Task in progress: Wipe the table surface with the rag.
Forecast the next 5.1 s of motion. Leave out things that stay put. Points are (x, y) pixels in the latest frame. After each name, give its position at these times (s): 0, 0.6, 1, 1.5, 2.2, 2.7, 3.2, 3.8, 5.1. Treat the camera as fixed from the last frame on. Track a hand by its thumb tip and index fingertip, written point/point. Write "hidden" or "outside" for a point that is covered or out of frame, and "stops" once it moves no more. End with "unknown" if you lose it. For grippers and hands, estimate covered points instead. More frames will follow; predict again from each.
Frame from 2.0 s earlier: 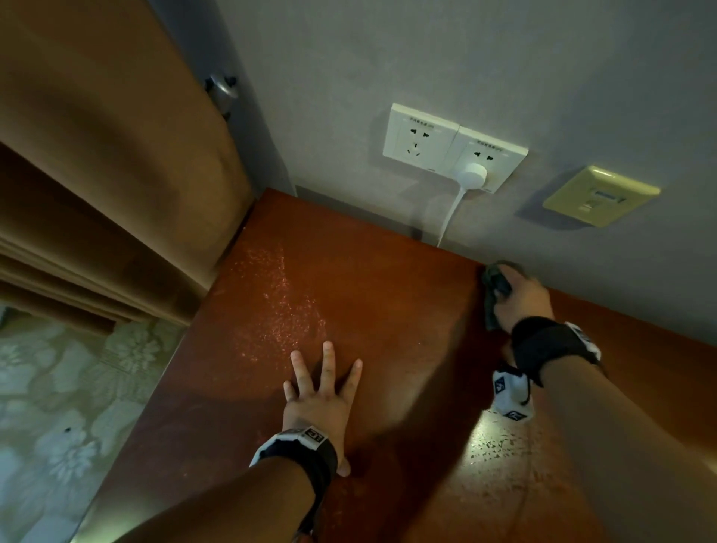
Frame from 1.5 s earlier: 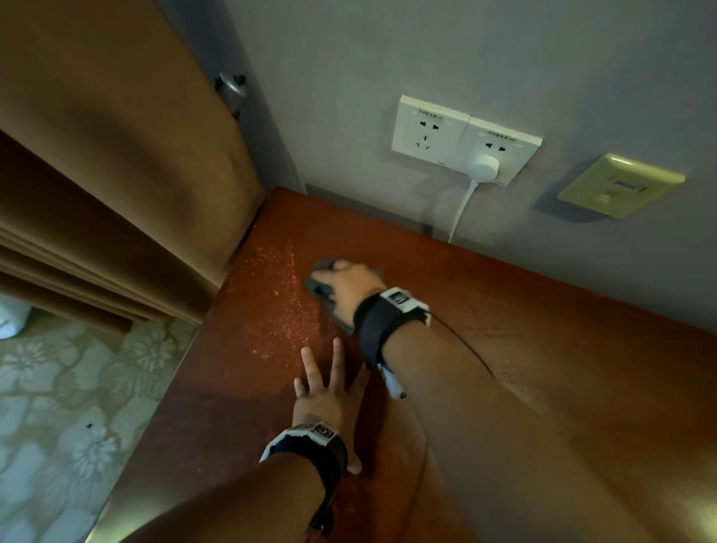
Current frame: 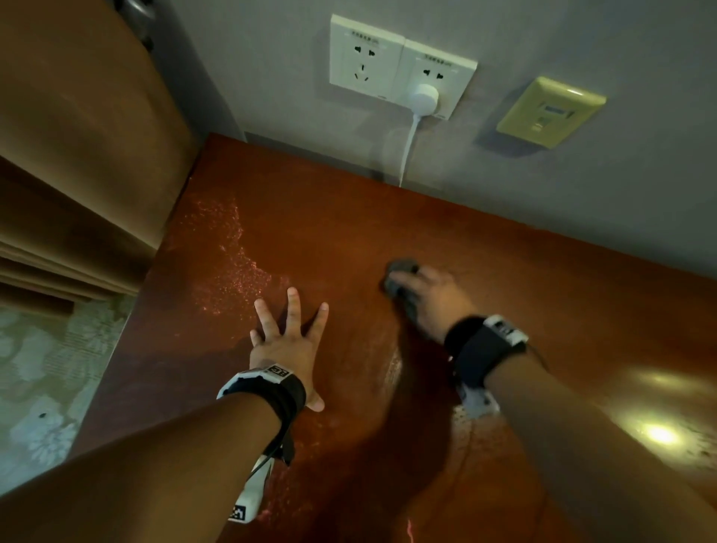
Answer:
dark gray rag: (403, 283) (344, 398) (422, 321) (413, 369) (415, 454) (409, 522) (439, 492) outside outside
left hand: (319, 408)/(322, 305) (319, 406)/(322, 304) (320, 409)/(323, 304) (317, 406)/(325, 305) (308, 538)/(307, 429) (308, 539)/(308, 430) (309, 541)/(309, 428) outside/(311, 430) outside/(312, 432)
right hand: (421, 300)/(391, 271) (361, 436)/(330, 398) (433, 341)/(409, 313) (427, 388)/(404, 352) (437, 470)/(403, 437) outside/(395, 510) (455, 512)/(430, 475) outside outside

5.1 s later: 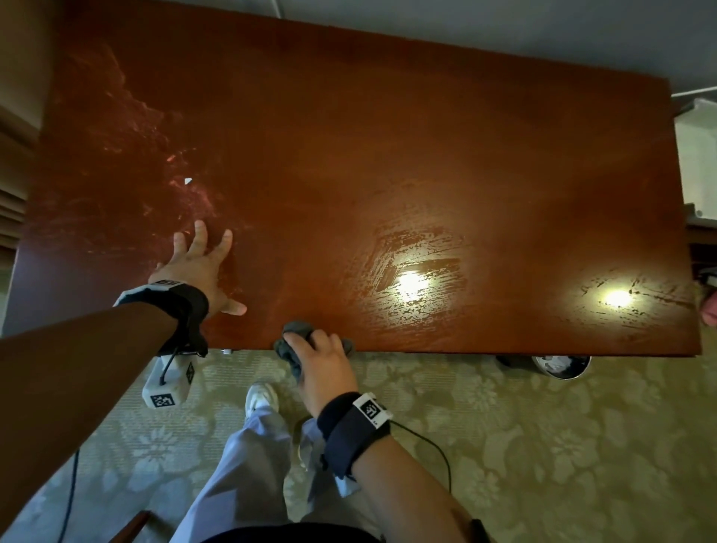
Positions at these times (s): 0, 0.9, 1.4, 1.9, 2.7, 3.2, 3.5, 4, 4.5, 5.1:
dark gray rag: (298, 345) (287, 302) (314, 291) (210, 288) (286, 274) (128, 267) (258, 255) (194, 234) (245, 229) (133, 211)
left hand: (244, 314)/(230, 231) (239, 311)/(230, 232) (124, 296)/(123, 212) (74, 326)/(77, 229) (73, 326)/(81, 230) stops
right hand: (308, 366)/(290, 331) (282, 322)/(279, 290) (312, 303)/(320, 276) (209, 310)/(216, 263) (286, 282)/(301, 265) (130, 290)/(137, 249) (255, 272)/(267, 242) (189, 247)/(204, 221) (244, 242)/(253, 216) (138, 226)/(143, 197)

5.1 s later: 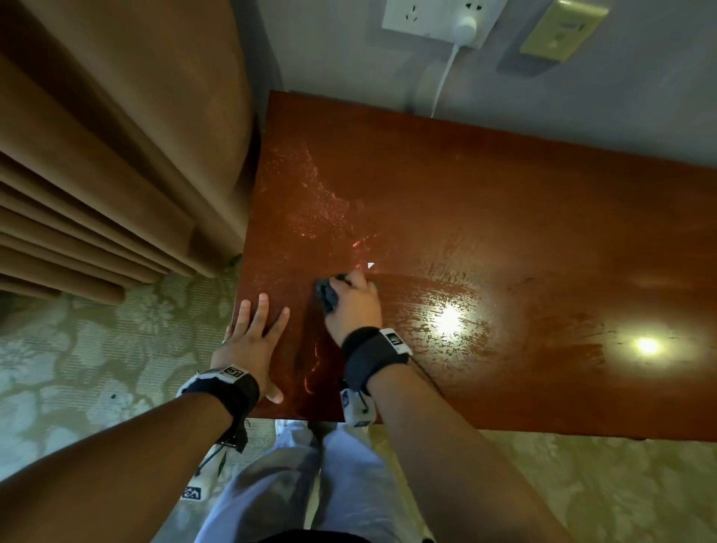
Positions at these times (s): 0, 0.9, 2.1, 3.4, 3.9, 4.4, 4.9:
dark gray rag: (328, 293) (418, 270) (308, 242) (338, 208) (362, 174) (313, 206) (322, 154)
left hand: (280, 400)/(284, 308) (282, 369)/(297, 275) stops
right hand: (335, 308)/(334, 280) (423, 279)/(424, 257) (316, 257)/(314, 234) (343, 221)/(341, 205) (366, 185)/(367, 169) (320, 219)/(317, 197) (325, 167)/(325, 152)

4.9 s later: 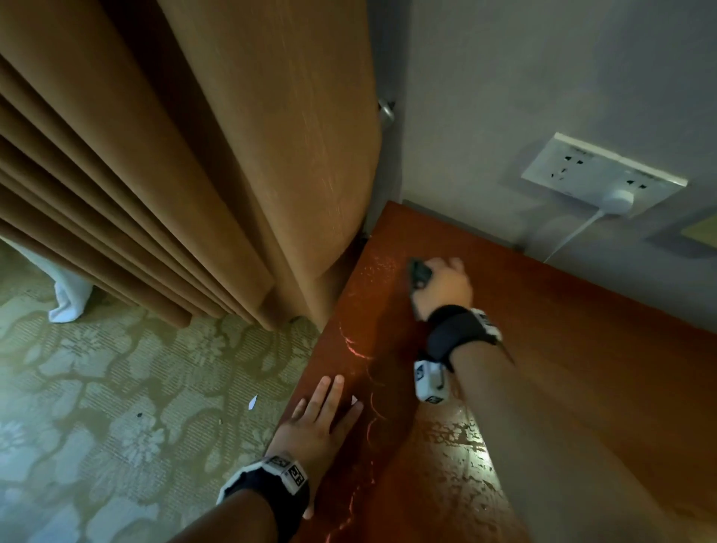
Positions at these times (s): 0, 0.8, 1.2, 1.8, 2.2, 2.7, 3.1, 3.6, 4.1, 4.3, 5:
dark gray rag: (420, 275) (478, 265) (357, 274) (474, 261) (416, 243) (444, 275) (470, 252) (356, 235) (431, 218) (402, 211) (365, 279)
left hand: (308, 511)/(358, 396) (312, 505)/(361, 395) (310, 511)/(359, 393) (310, 509)/(361, 394) (311, 510)/(362, 394) (332, 452)/(365, 364) (331, 420)/(370, 339) (330, 422)/(371, 342) (334, 421)/(372, 342) (335, 419)/(373, 341) (329, 421)/(370, 342)
right hand: (420, 290)/(424, 273) (482, 273)/(488, 255) (367, 287)/(360, 265) (480, 273)/(491, 260) (418, 256)/(417, 240) (445, 284)/(448, 268) (476, 258)/(482, 245) (360, 247)/(362, 228) (441, 231)/(441, 204) (414, 219)/(412, 199) (379, 284)/(368, 258)

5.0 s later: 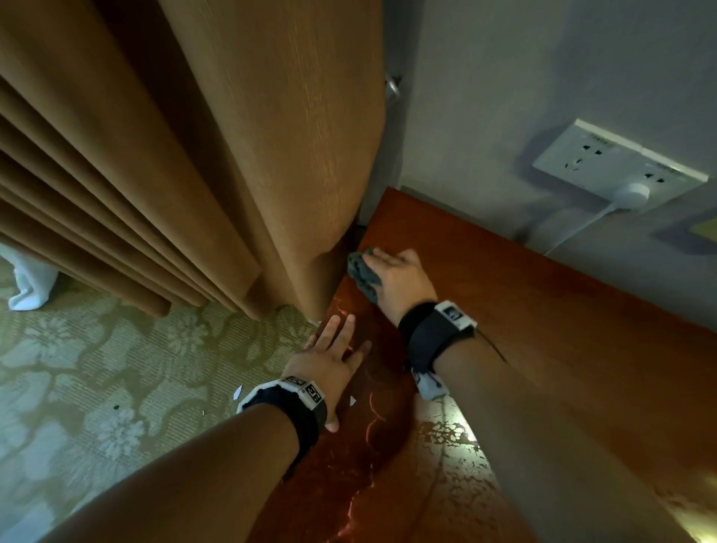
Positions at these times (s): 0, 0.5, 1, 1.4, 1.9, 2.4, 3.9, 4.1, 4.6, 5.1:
dark gray rag: (363, 272) (381, 270) (345, 444) (365, 425) (374, 371) (342, 441) (356, 404) (344, 439) (344, 332) (315, 443)
left hand: (326, 423)/(369, 339) (326, 423)/(366, 338) (289, 472)/(304, 419) (281, 514)/(314, 439) (264, 514)/(315, 445) (284, 436)/(312, 439) (381, 339)/(434, 297) (372, 332)/(434, 298) stops
right hand: (378, 278)/(367, 249) (387, 279)/(382, 249) (363, 467)/(344, 415) (409, 456)/(364, 402) (402, 393)/(377, 349) (340, 450)/(341, 423) (351, 434)/(368, 383) (344, 487)/(357, 420) (332, 354)/(367, 327) (286, 452)/(325, 425)

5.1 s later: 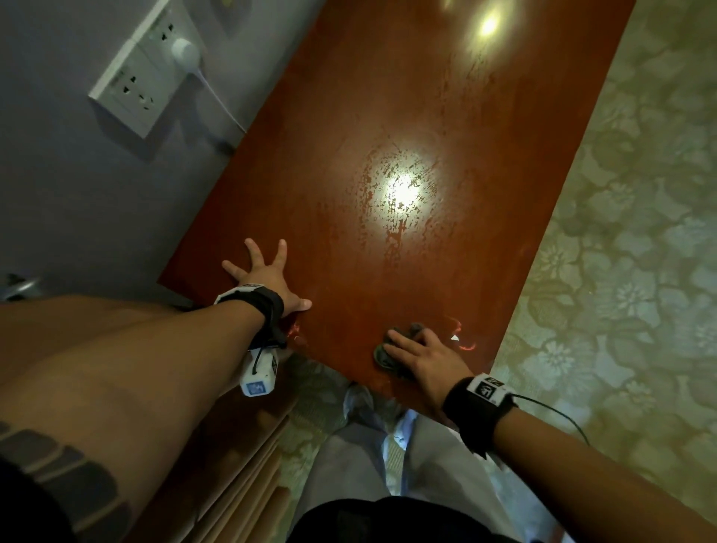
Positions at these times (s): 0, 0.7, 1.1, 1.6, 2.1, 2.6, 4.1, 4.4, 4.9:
dark gray rag: (395, 355) (285, 325) (428, 346) (308, 327) (367, 287) (340, 309) (466, 260) (459, 302) (447, 366)
left hand: (310, 305)/(283, 243) (295, 285)/(285, 248) (291, 303)/(286, 249) (290, 303)/(286, 250) (290, 304)/(286, 250) (291, 304)/(286, 249) (291, 305)/(287, 250) (290, 305)/(286, 250) (353, 347)/(333, 276)
right hand: (400, 379)/(383, 346) (292, 342)/(276, 322) (448, 391)/(420, 346) (318, 333)/(299, 310) (382, 300)/(359, 271) (356, 318)/(337, 289) (476, 270)/(461, 244) (481, 309)/(456, 280) (463, 370)/(435, 345)

